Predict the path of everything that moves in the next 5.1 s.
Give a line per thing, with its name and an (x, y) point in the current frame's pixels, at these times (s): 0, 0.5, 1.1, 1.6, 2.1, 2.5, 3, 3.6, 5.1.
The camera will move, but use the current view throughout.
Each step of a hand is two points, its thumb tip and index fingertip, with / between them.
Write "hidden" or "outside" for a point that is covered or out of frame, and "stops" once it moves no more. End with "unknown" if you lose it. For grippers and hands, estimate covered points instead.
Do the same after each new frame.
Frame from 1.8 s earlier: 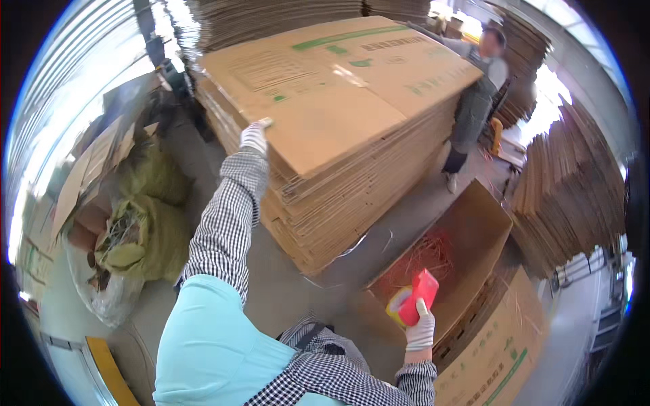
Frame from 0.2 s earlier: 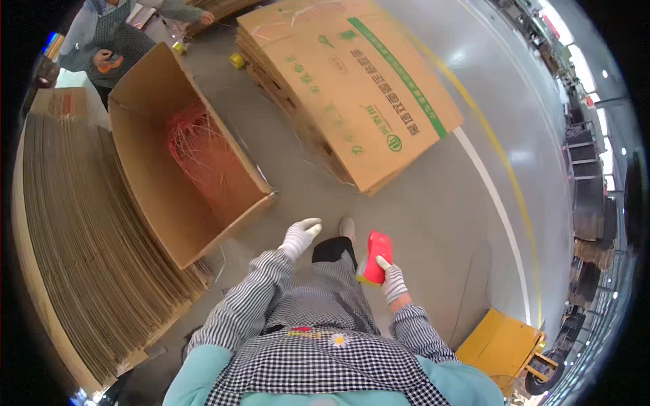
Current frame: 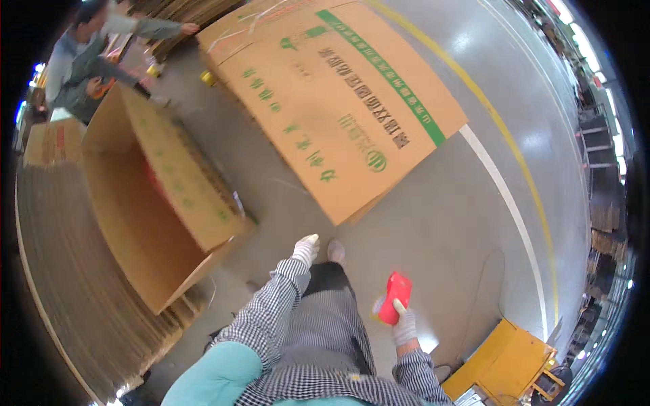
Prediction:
red tape dispenser: (394, 297) (414, 277) (393, 216) (390, 217) (422, 244) (429, 244) (422, 248) (424, 245) (360, 289)
flattened cardboard box with green print: (333, 101) (332, 95) (342, 120) (324, 112) (316, 95) (309, 93) (307, 92) (299, 104) (297, 111)
left hand: (312, 232)/(311, 234) (326, 228)/(314, 219) (312, 219)/(309, 220) (303, 215)/(302, 213) (317, 204)/(315, 208) (318, 203)/(314, 207) (319, 202)/(314, 204) (300, 227)/(299, 225) (246, 304)/(248, 303)
right hand: (392, 299)/(392, 292) (421, 281)/(418, 278) (400, 210)/(396, 209) (395, 212)/(391, 208) (428, 235)/(422, 232) (436, 238)/(429, 235) (430, 242)/(424, 238) (432, 237)/(423, 235) (360, 285)/(359, 276)

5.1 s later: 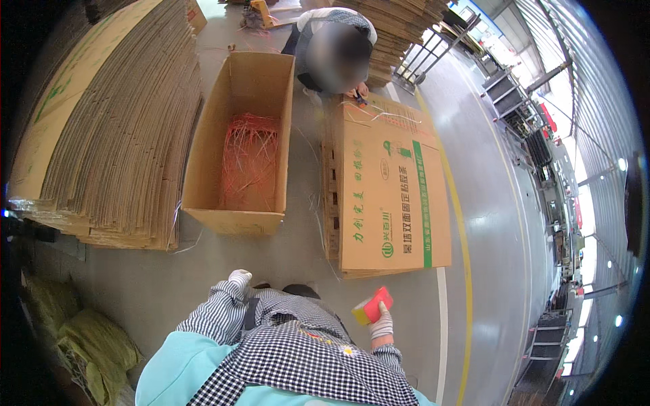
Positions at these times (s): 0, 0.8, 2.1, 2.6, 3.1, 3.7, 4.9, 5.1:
red tape dispenser: (375, 306) (381, 322) (381, 329) (374, 321) (394, 319) (393, 308) (430, 282) (441, 301)
flattened cardboard box with green print: (391, 183) (391, 183) (397, 189) (393, 185) (404, 185) (406, 196) (403, 215) (391, 216)
left hand: (249, 275)/(248, 275) (329, 274)/(323, 275) (344, 261)/(335, 268) (347, 257)/(342, 260) (347, 250)/(339, 252) (355, 251)/(348, 252) (330, 308)/(318, 303) (344, 301)/(345, 301)
right hand: (381, 300)/(377, 298) (389, 321)/(381, 320) (385, 326)/(378, 326) (379, 320)/(373, 320) (398, 318)/(391, 317) (400, 306)/(395, 304) (434, 277)/(428, 279) (444, 297)/(438, 298)

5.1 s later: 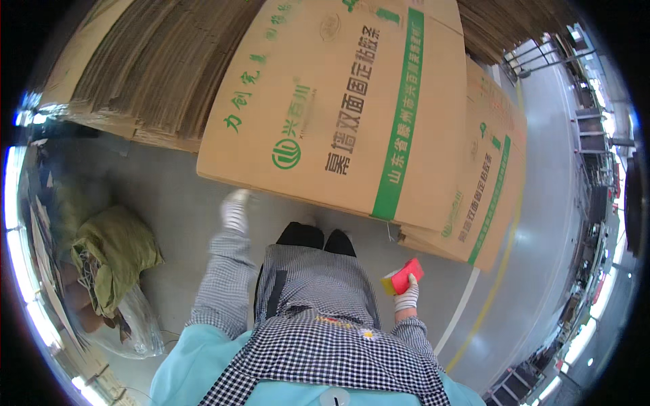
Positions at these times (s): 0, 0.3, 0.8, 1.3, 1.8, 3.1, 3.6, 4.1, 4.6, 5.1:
red tape dispenser: (404, 276) (405, 277) (378, 254) (345, 235) (333, 223) (450, 253) (451, 281) (446, 271) (440, 275) (420, 270)
flattened cardboard box with green print: (340, 91) (340, 91) (340, 91) (340, 91) (340, 91) (340, 91) (340, 91) (355, 97) (356, 88) (334, 82)
flattened cardboard box with green print: hidden (341, 210) (289, 183) (289, 183) (291, 175) (318, 177) stops
left hand: (247, 191)/(251, 194) (317, 198)/(324, 207) (333, 212)/(366, 229) (328, 210)/(331, 214) (248, 191)/(251, 196) (274, 179)/(253, 176) (337, 201)/(337, 195) (339, 163)/(334, 163) (344, 144)/(341, 143) (315, 160)/(315, 159)
right hand: (411, 273)/(404, 270) (412, 280)/(410, 274) (385, 266)/(382, 249) (352, 242)/(360, 232) (334, 232)/(352, 223) (446, 255)/(459, 252) (449, 279)/(455, 281) (448, 271)/(448, 271) (445, 276)/(444, 273) (424, 273)/(425, 269)

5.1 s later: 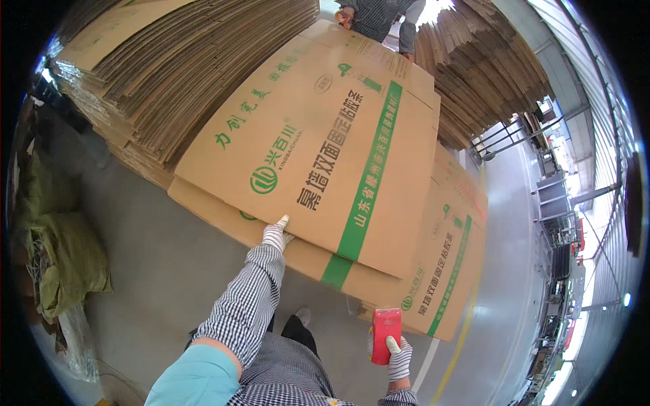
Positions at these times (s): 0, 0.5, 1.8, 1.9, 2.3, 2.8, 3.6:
red tape dispenser: (385, 335) (387, 340) (303, 281) (293, 273) (286, 265) (369, 288) (364, 249)
flattened cardboard box with green print: (325, 142) (361, 145) (281, 153) (281, 153) (305, 167) (297, 160) (299, 161)
left hand: (288, 214)/(286, 215) (279, 210)/(280, 206) (291, 254)/(302, 260) (253, 234)/(257, 236) (209, 208)/(211, 215) (202, 206)/(205, 210) (206, 198)/(186, 203)
right hand: (390, 337)/(389, 334) (382, 337)/(381, 334) (309, 291)/(320, 281) (300, 282)/(313, 272) (287, 276)/(309, 271) (349, 294)/(361, 289) (359, 263)/(375, 256)

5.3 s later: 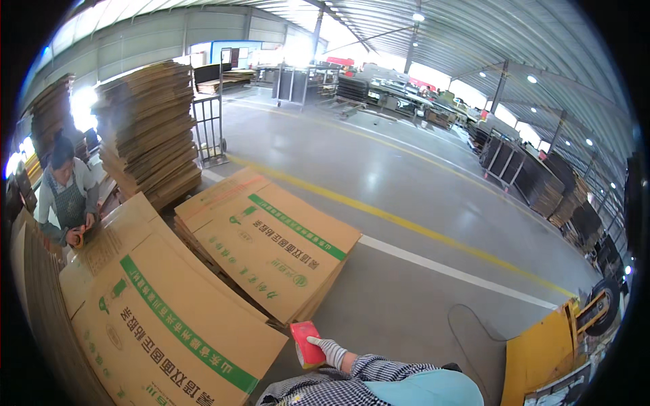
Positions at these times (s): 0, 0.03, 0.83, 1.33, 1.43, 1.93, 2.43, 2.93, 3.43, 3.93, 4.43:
red tape dispenser: (307, 343) (310, 342) (334, 317) (384, 282) (397, 277) (392, 342) (379, 355) (371, 351) (360, 347) (335, 322) (346, 342)
flattened cardboard box with green print: (152, 325) (152, 325) (167, 331) (174, 329) (193, 336) (229, 398) (233, 405) outside (199, 388) (159, 355) (107, 373)
left hand: (193, 395)/(200, 390) (192, 394)/(199, 389) (182, 393)/(188, 389) outside outside outside outside outside outside outside outside
right hand: (308, 337)/(306, 341) (310, 336)/(307, 341) (336, 312)/(332, 316) (389, 280)/(385, 279) (398, 277)/(394, 274) (395, 348)/(389, 339) (379, 362)/(374, 354) (373, 352)/(366, 346) (358, 347)/(352, 341) (339, 322)/(335, 317) (348, 338)/(344, 336)

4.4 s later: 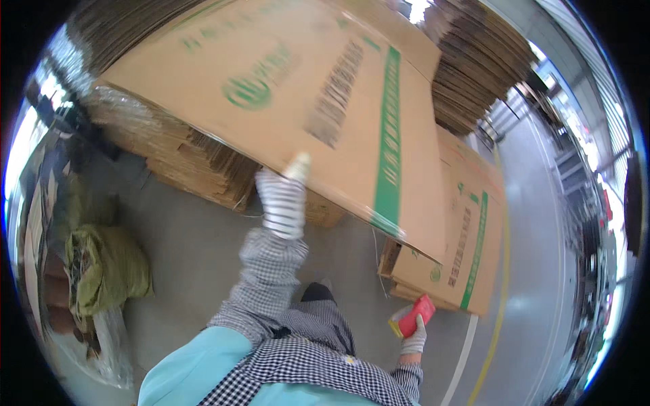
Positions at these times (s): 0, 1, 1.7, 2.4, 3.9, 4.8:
red tape dispenser: (413, 316) (424, 318) (425, 238) (350, 136) (402, 149) (351, 164)
flattened cardboard box with green print: (320, 96) (285, 225) stops
flattened cardboard box with green print: hidden (335, 175) (335, 169) (330, 119) stops
left hand: (290, 161)/(283, 158) (308, 248)/(315, 237) (375, 245)/(378, 227) (326, 118)/(347, 128) (289, 122)/(293, 127) (286, 135)/(279, 134)
right hand: (421, 316)/(417, 312) (431, 313)/(427, 313) (431, 235)/(430, 236) (354, 137)/(357, 140) (397, 148)/(406, 150) (352, 160)/(362, 164)

